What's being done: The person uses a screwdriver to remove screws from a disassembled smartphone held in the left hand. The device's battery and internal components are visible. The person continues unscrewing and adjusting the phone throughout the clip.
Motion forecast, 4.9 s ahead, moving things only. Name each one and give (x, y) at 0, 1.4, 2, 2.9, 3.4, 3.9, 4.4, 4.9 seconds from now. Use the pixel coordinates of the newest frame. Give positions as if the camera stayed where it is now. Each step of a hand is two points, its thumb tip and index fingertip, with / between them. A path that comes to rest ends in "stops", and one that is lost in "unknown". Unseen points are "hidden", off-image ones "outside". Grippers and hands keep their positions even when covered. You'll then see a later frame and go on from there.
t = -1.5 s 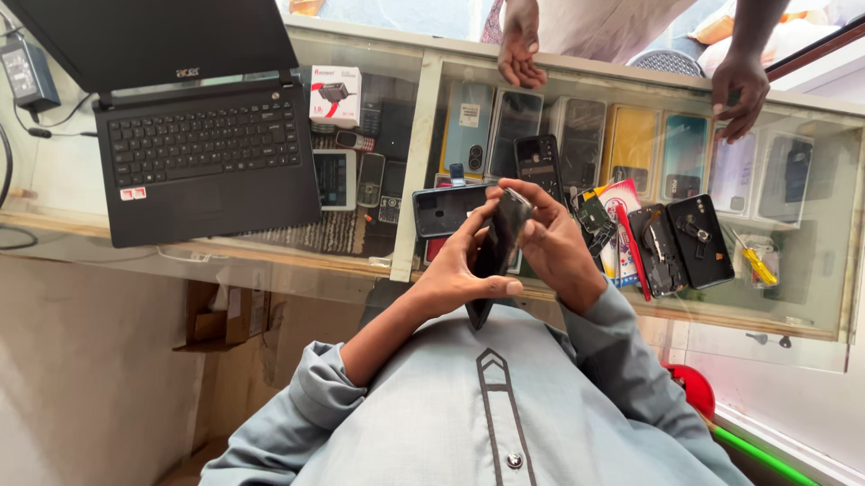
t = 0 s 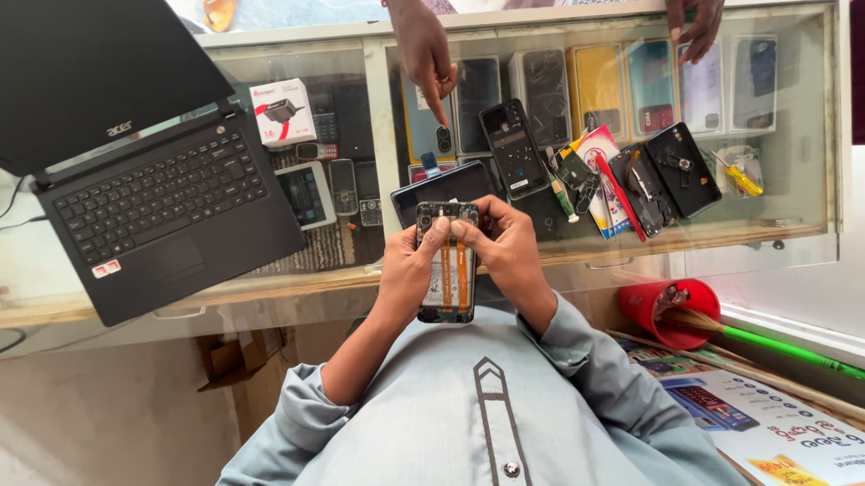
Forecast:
opened smartphone with exposed battery: (447, 262) (522, 224) (519, 238) (524, 241) (531, 249) (536, 262) (538, 251) (515, 247)
small black plastic motherboard cover: (577, 177) (627, 148) (574, 185) (550, 183) (555, 201) (553, 229) (553, 231) (532, 199)
left hand: (442, 222)/(458, 233) (504, 185)/(530, 182) (489, 188)/(537, 197) (493, 196)/(522, 205) (509, 214)/(537, 220) (542, 235)/(544, 238) (551, 240)/(545, 232) (525, 202)/(516, 208)
right hand: (456, 224)/(461, 223) (619, 131)/(601, 133) (574, 194)/(580, 166) (533, 192)/(537, 161) (557, 198)/(553, 182) (564, 227)/(559, 211) (573, 233)/(571, 214) (541, 216)/(540, 196)

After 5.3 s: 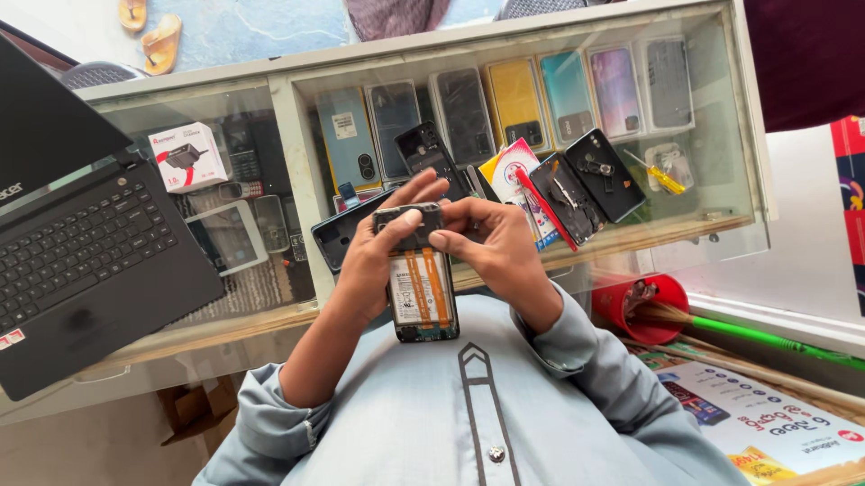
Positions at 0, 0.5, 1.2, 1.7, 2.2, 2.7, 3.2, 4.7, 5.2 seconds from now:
opened smartphone with exposed battery: (419, 273) (369, 268) (395, 277) (403, 276) (414, 278) (416, 281) (416, 281) (402, 269) (400, 266)
small black plastic motherboard cover: (409, 225) (343, 223) (371, 228) (386, 228) (404, 235) (408, 237) (411, 236) (386, 230) (392, 231)
green-handled screwdriver: (482, 209) (482, 209) hidden hidden hidden hidden hidden (490, 216) (469, 223)
left hand: (412, 216)/(428, 177) (339, 208)/(355, 184) (373, 214)/(387, 192) (367, 214)/(404, 191) (363, 200)/(422, 187) (373, 205)/(429, 198) (377, 202)/(430, 199) (360, 208)/(416, 198) (370, 220)/(417, 203)
right hand: (435, 237)/(433, 216) (511, 213)/(513, 209) (454, 175)/(456, 174) (453, 173)/(458, 174) (458, 202)/(456, 201) (439, 204)/(440, 202) (441, 205)/(445, 204) (506, 229)/(506, 204) (479, 232)/(478, 208)

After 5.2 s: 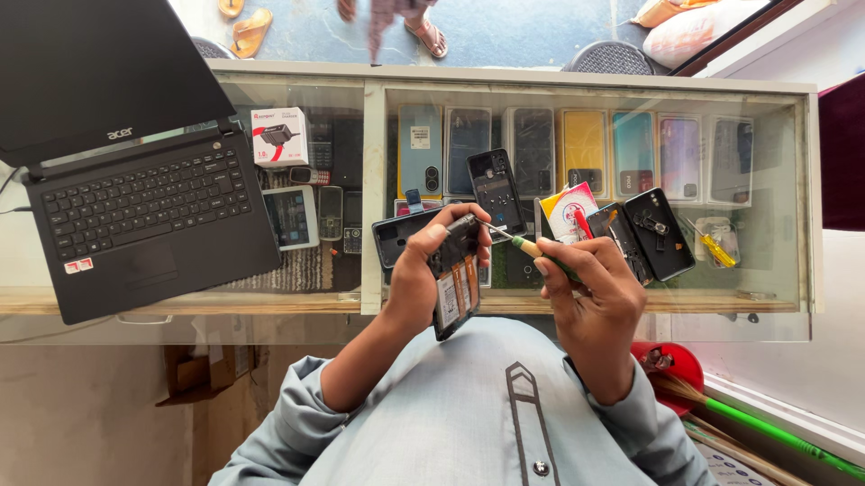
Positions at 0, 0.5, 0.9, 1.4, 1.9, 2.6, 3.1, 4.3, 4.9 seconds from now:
opened smartphone with exposed battery: (456, 277) (457, 280) (456, 281) (456, 281) (455, 276) (455, 278) (448, 270) (492, 287) (501, 296)
small black plastic motherboard cover: (456, 243) (465, 243) (466, 243) (468, 242) (464, 238) (465, 240) (449, 230) (505, 238) (516, 248)
green-handled screwdriver: (532, 250) (532, 246) (531, 246) (531, 247) (526, 246) (527, 243) (522, 225) (564, 194) (554, 228)
left hand: (439, 228)/(483, 222) (452, 237)/(486, 229) (456, 233)/(486, 230) (457, 233)/(486, 232) (456, 232)/(483, 229) (458, 231)/(486, 230) (434, 209)/(473, 206) (443, 195)/(524, 191) (462, 205)/(537, 204)
right hand: (539, 261)/(543, 238) (537, 243)/(543, 240) (539, 238)/(544, 242) (535, 235)/(548, 245) (523, 242)/(530, 240) (524, 242)/(531, 238) (529, 225)/(521, 209) (544, 204)/(547, 204) (527, 235)/(530, 224)

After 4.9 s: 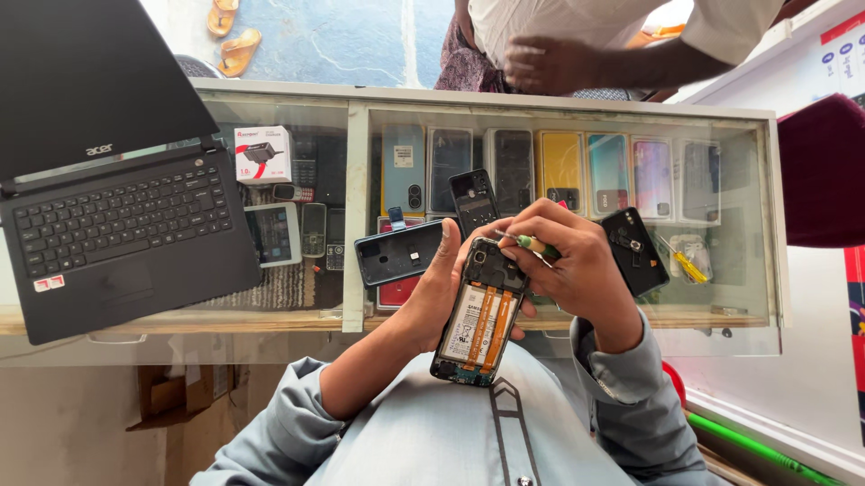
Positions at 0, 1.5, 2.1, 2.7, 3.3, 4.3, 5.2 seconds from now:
opened smartphone with exposed battery: (481, 312) (466, 287) (453, 270) (454, 269) (461, 268) stops
small black plastic motherboard cover: (496, 265) (470, 250) (452, 248) (454, 253) (462, 253) stops
green-handled screwdriver: (532, 244) (524, 284) (513, 279) (515, 283) (522, 272) (525, 274) (517, 264)
left hand: (442, 222)/(516, 221) (480, 244)/(498, 224) (473, 244)/(476, 209) (473, 254)/(470, 212) (478, 252)/(476, 216) stops
right hand: (507, 252)/(509, 241) (529, 297)/(541, 277) (519, 288)/(523, 268) (514, 285)/(529, 274) (522, 273)/(529, 270) (524, 273)/(528, 267) (519, 265)/(519, 260)

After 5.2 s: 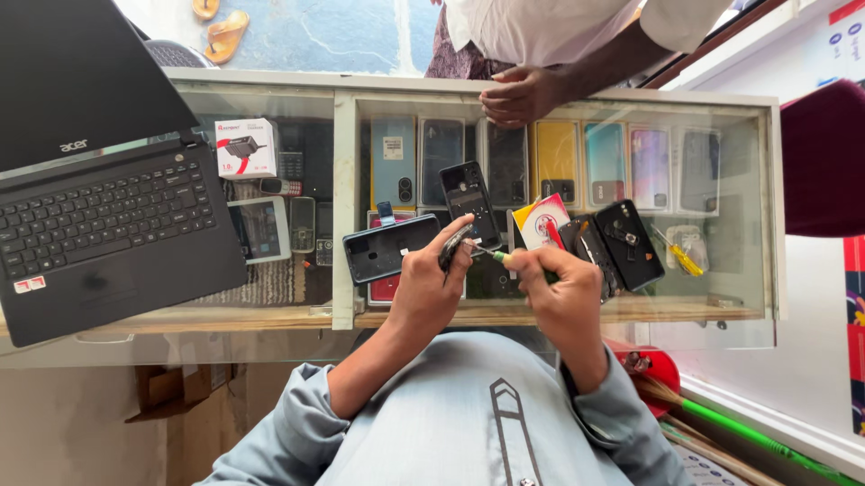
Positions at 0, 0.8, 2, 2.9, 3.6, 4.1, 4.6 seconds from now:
opened smartphone with exposed battery: (456, 259) (408, 279) (445, 283) (445, 284) (436, 277) stops
small black plastic motherboard cover: (456, 246) (398, 236) (435, 237) (435, 237) (426, 231) (428, 235) (432, 241)
green-handled screwdriver: (510, 259) (474, 207) (494, 244) (508, 238) (499, 263) stops
left hand: (474, 243)/(472, 214) (387, 221)/(423, 211) (415, 222)/(465, 212) (399, 217)/(469, 229) (403, 218)/(457, 218) (415, 224)/(459, 223) (442, 239)/(465, 234)
right hand: (511, 261)/(512, 255) (462, 205)/(467, 201) (472, 246)/(476, 244) (508, 242)/(499, 232) (503, 272)/(505, 255) (503, 273)/(502, 254) (492, 275)/(503, 256)

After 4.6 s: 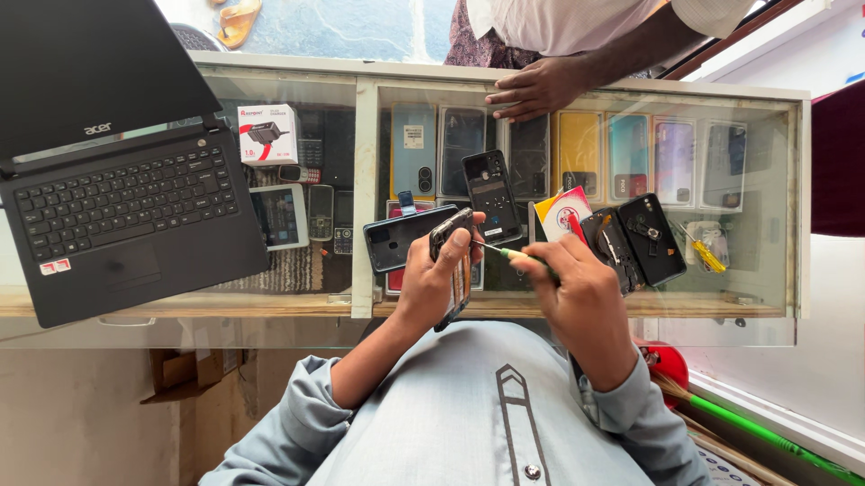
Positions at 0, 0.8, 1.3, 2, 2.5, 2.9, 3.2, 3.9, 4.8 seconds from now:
opened smartphone with exposed battery: (456, 271) (442, 276) (438, 269) (439, 270) (439, 269) (439, 268) (437, 261) (465, 291) (492, 299)
small black plastic motherboard cover: (453, 232) (440, 238) (437, 232) (440, 233) (440, 232) (438, 229) (433, 218) (466, 242) (505, 244)
green-handled screwdriver: (516, 257) (499, 256) (492, 248) (493, 247) (493, 248) (496, 247) (526, 215) (527, 199) (514, 273)
left hand: (465, 231)/(485, 225) (445, 225)/(463, 237) (444, 213)/(462, 231) (452, 217)/(465, 232) (453, 215)/(464, 232) (452, 216)/(463, 230) (423, 197)/(462, 208) (428, 210)/(492, 214) (473, 246)/(520, 245)
right hand: (515, 268)/(526, 249) (490, 255)/(498, 254) (484, 246)/(493, 243) (485, 246)/(494, 243) (485, 241)/(494, 240) (498, 242)/(496, 237) (513, 213)/(520, 206) (511, 187)/(517, 191) (510, 272)/(502, 258)

